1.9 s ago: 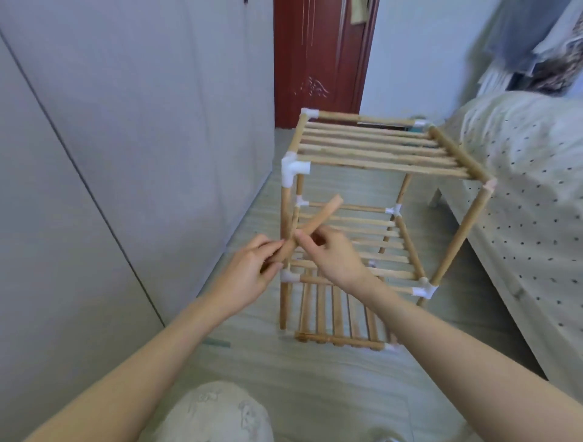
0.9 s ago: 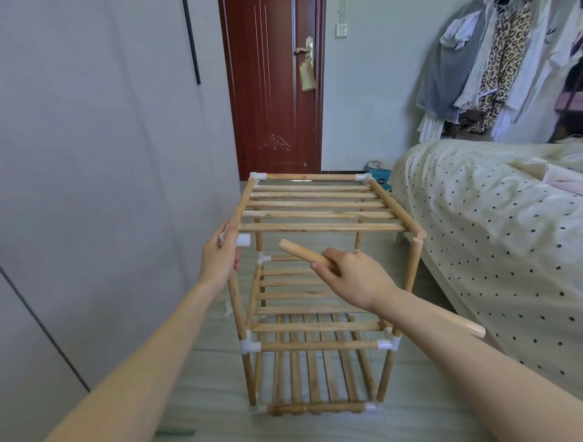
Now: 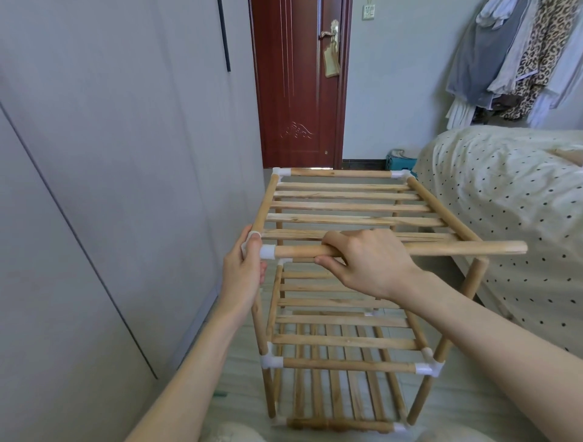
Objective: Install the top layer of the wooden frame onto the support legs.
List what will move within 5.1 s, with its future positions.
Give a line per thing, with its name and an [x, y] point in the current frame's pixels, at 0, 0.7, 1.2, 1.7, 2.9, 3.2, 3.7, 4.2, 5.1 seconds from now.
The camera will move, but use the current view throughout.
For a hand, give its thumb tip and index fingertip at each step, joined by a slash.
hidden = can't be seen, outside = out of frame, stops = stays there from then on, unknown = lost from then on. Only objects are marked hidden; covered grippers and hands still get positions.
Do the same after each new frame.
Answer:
round wooden rod: [399, 250] [387, 258] [378, 251] [403, 225] hidden hidden hidden [396, 224] [392, 226]
white plastic corner connector: [253, 289] [253, 289] [253, 289] [253, 289] [253, 289] hidden hidden hidden [432, 260]
slatted wooden rack: [351, 305] [347, 301] [350, 296] [364, 280] [303, 291] [303, 291] [303, 291] [303, 291] [362, 281]
left hand: [255, 231]/[266, 222] [256, 232]/[260, 220] [258, 229]/[258, 219] [309, 227]/[296, 214] [232, 348]/[226, 329] [237, 357]/[226, 331] [229, 354]/[226, 339] [213, 325]/[217, 317] [299, 251]/[322, 223]
right hand: [313, 253]/[326, 247] [295, 260]/[306, 252] [293, 249]/[305, 253] [337, 227]/[337, 220] [255, 306]/[256, 294] [248, 290]/[247, 277] [245, 327]/[249, 315] [238, 338]/[254, 305] [409, 262]/[426, 240]

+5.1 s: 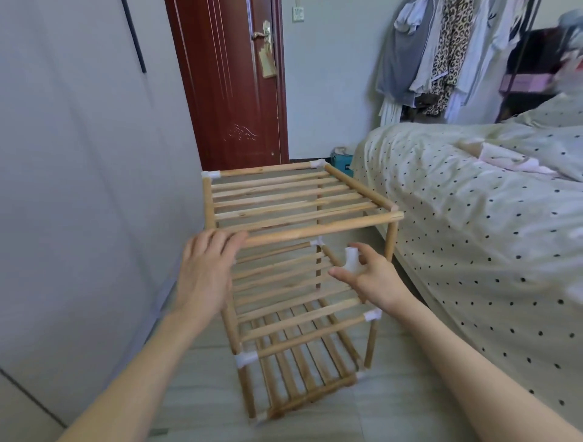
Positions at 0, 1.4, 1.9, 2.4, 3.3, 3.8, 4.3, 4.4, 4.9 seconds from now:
round wooden rod: [314, 230] [251, 245] stops
white plastic corner connector: [352, 261] [374, 244] [368, 244] [369, 244] [397, 238] [381, 236] [373, 247] stops
slatted wooden rack: [296, 287] [272, 293] stops
left hand: [216, 268]/[237, 235] [335, 246]/[338, 228] [332, 249]/[336, 229] [333, 251]/[340, 232] [335, 245]/[342, 225] stops
right hand: [328, 267]/[346, 241] [366, 246]/[360, 239] [370, 225]/[361, 236] [373, 230]/[365, 229] [416, 200]/[382, 223] [377, 235]/[368, 221] [363, 255]/[360, 238] [361, 252]/[358, 229] [366, 247]/[367, 225]

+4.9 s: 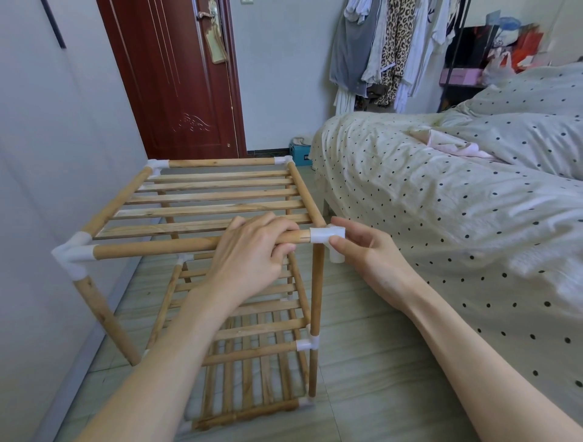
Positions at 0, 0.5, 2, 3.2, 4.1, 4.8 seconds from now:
round wooden rod: [204, 243] [201, 245] [129, 234] [125, 243] [72, 240] [79, 243]
white plastic corner connector: [332, 238] [323, 235] [229, 246] [225, 258] [150, 270] [162, 270]
slatted wooden rack: [230, 293] [230, 293] [217, 302] [216, 306] [194, 299] [199, 299]
left hand: [295, 238]/[301, 220] [309, 240]/[309, 216] [238, 253]/[232, 236] [228, 263]/[230, 250] [167, 279]/[156, 250] [172, 272]/[156, 260]
right hand: [329, 238]/[329, 215] [320, 245]/[324, 214] [245, 290]/[229, 285] [227, 296]/[214, 302] [171, 264]/[172, 254] [183, 260]/[187, 244]

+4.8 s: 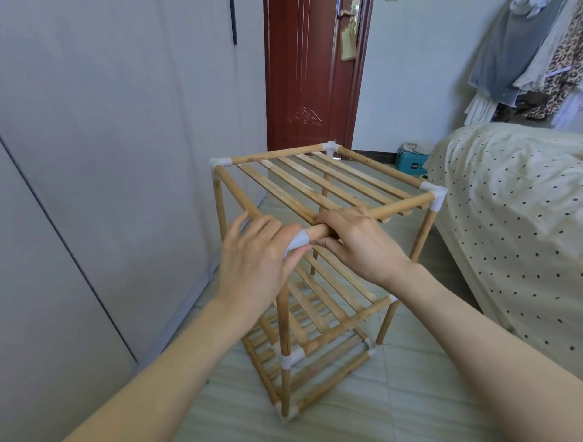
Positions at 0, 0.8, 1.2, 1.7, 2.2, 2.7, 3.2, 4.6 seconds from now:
round wooden rod: [244, 202] [256, 204] [276, 223] [280, 226] [300, 229] [292, 229] stops
white plastic corner connector: [295, 242] [341, 263] [364, 274] [361, 279] [410, 273] [402, 263] [398, 264] [393, 261]
slatted wooden rack: [314, 276] [316, 276] [321, 288] [321, 286] [323, 288] [323, 282] stops
left hand: [304, 245]/[292, 232] [331, 211]/[327, 245] [381, 219]/[389, 216] [375, 219]/[369, 238] [415, 213]/[397, 248] [390, 223]/[385, 233] [393, 221]/[378, 240] [398, 209]/[402, 225]
right hand: [312, 238]/[315, 225] [378, 208]/[364, 229] [398, 210]/[381, 224] [400, 214]/[396, 236] [449, 238]/[398, 241] [449, 232]/[402, 228] [425, 243]/[405, 232] [425, 239]/[397, 239]

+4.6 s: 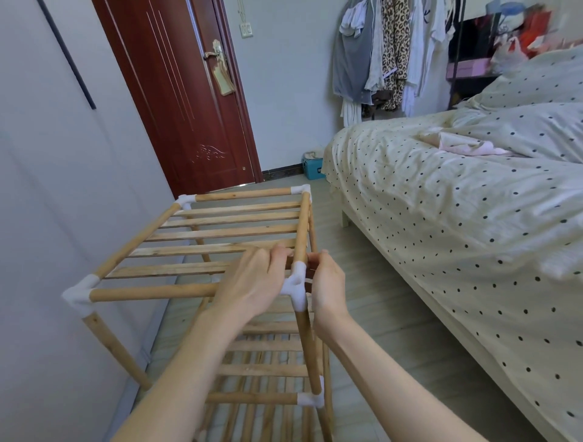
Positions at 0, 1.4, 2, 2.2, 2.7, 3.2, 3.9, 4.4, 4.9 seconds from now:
round wooden rod: [187, 291] [187, 305] [188, 300] [197, 294] [217, 285] [241, 271] [244, 262] [245, 261] [247, 257]
white plastic corner connector: [295, 285] hidden [317, 260] hidden hidden hidden [339, 233] [338, 234] [336, 230]
slatted wooden rack: [237, 328] [230, 337] [227, 334] [229, 334] [238, 333] [255, 321] [256, 309] stops
left hand: [279, 239]/[294, 248] [238, 251]/[244, 261] [153, 271]/[162, 289] [158, 264]/[155, 297] [178, 257]/[178, 284] [136, 260]/[159, 257] [113, 281]/[131, 267] [130, 268]/[147, 258] [129, 272]/[134, 255]
right hand: [316, 254]/[293, 263] [254, 247]/[270, 262] [241, 250]/[247, 265] [241, 247]/[262, 266] [258, 237]/[276, 257] [321, 214]/[319, 214] [334, 208]/[327, 217] [327, 212]/[320, 217] [336, 214]/[322, 207]

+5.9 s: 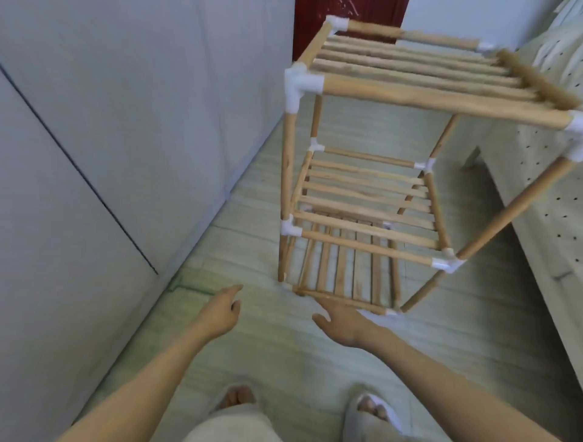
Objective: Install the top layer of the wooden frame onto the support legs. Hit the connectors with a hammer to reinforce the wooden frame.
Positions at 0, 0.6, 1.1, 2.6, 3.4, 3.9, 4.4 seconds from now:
round wooden rod: [446, 101] [446, 101] [446, 101] [454, 113] stops
white plastic corner connector: [575, 130] hidden hidden outside outside stops
slatted wooden rack: [378, 187] [378, 187] [378, 187] [390, 206] [399, 208] stops
small teal hammer: [193, 289] [210, 276] [258, 266] outside hidden outside hidden
left hand: [236, 299]/[238, 281] [207, 319]/[217, 313] [252, 274]/[255, 271] [318, 83]/[328, 121] [315, 84]/[325, 112] stops
right hand: [311, 310]/[313, 290] [306, 352]/[302, 331] [309, 299]/[305, 316] outside outside outside outside

